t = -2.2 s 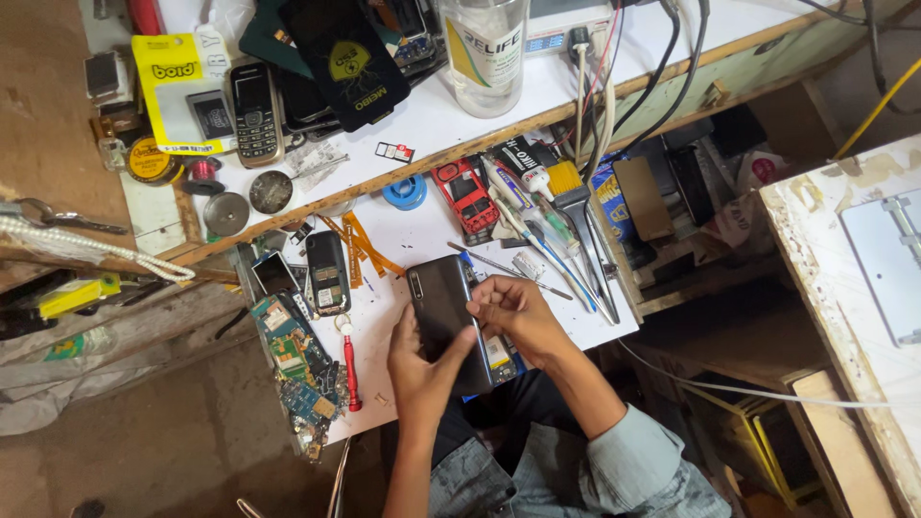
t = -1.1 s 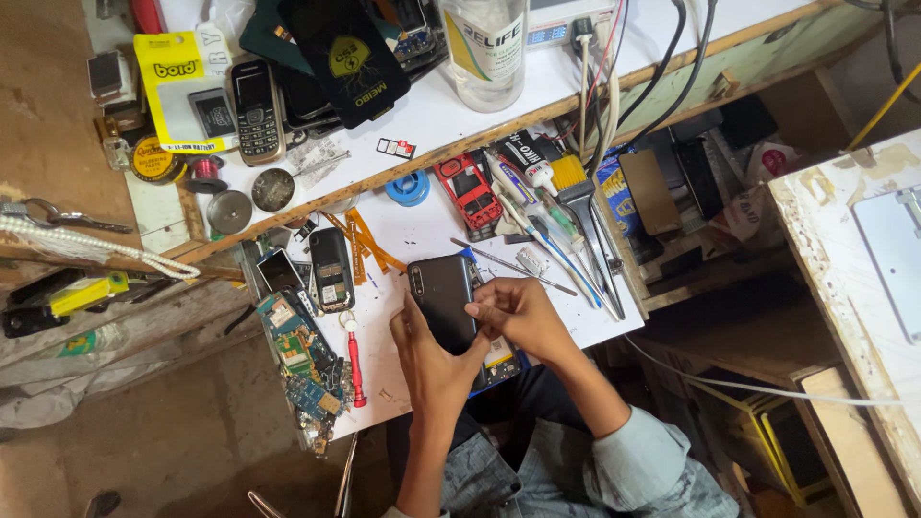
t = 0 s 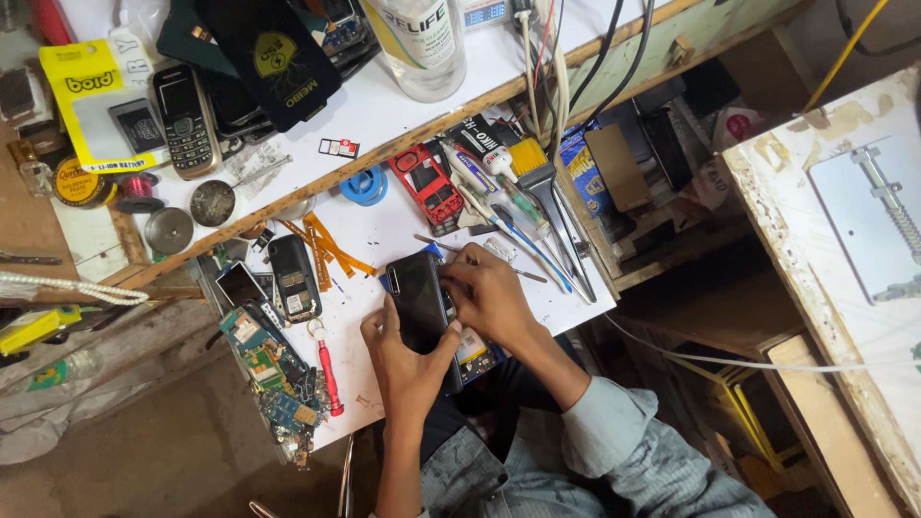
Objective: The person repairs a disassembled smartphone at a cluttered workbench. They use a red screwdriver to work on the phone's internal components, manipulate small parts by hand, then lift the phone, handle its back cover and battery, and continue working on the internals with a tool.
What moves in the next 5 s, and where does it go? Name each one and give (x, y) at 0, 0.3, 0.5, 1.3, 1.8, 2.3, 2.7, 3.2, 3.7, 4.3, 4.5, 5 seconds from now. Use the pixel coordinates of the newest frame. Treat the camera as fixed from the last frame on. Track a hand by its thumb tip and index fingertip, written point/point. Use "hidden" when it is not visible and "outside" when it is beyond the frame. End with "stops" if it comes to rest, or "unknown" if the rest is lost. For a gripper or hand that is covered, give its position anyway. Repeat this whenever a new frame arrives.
right hand: (449, 289)/(441, 272) (452, 286)/(442, 271) (454, 289)/(442, 274) (459, 290)/(443, 270) (462, 286)/(452, 267) (468, 284)/(458, 265) (470, 284)/(457, 265) (470, 291)/(450, 275) (468, 291)/(449, 271) (465, 302)/(444, 280) (464, 306)/(444, 279) (455, 321)/(446, 283)

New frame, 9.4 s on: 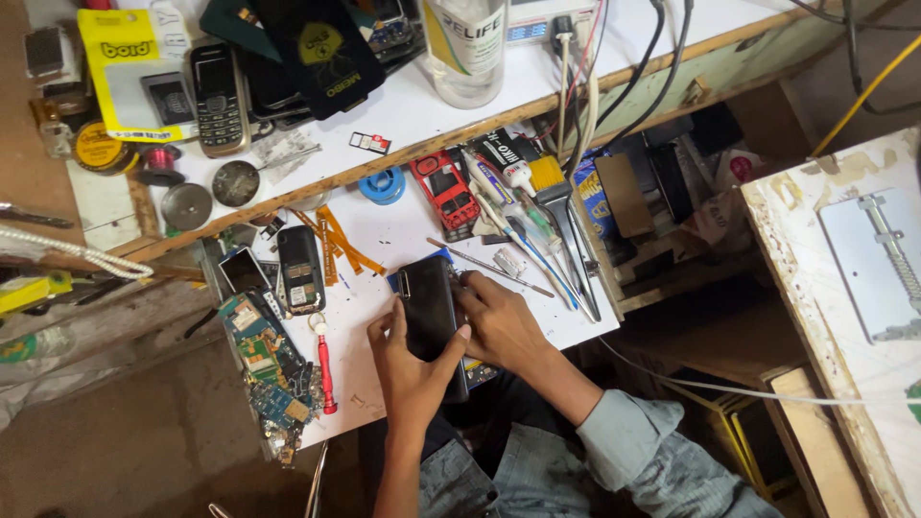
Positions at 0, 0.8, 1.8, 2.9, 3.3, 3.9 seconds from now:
black smartphone back cover: (433, 325) (434, 323) (433, 322) (433, 323) (429, 323) (394, 338)
left hand: (464, 333)/(398, 300) (466, 332)/(399, 298) (465, 332)/(400, 298) (463, 332)/(409, 298) (457, 330)/(414, 291) (383, 347)/(403, 309)
right hand: (457, 330)/(453, 290) (460, 314)/(453, 281) (455, 315)/(456, 297) (472, 291)/(461, 277) (475, 290)/(462, 276) (483, 289)/(479, 270)

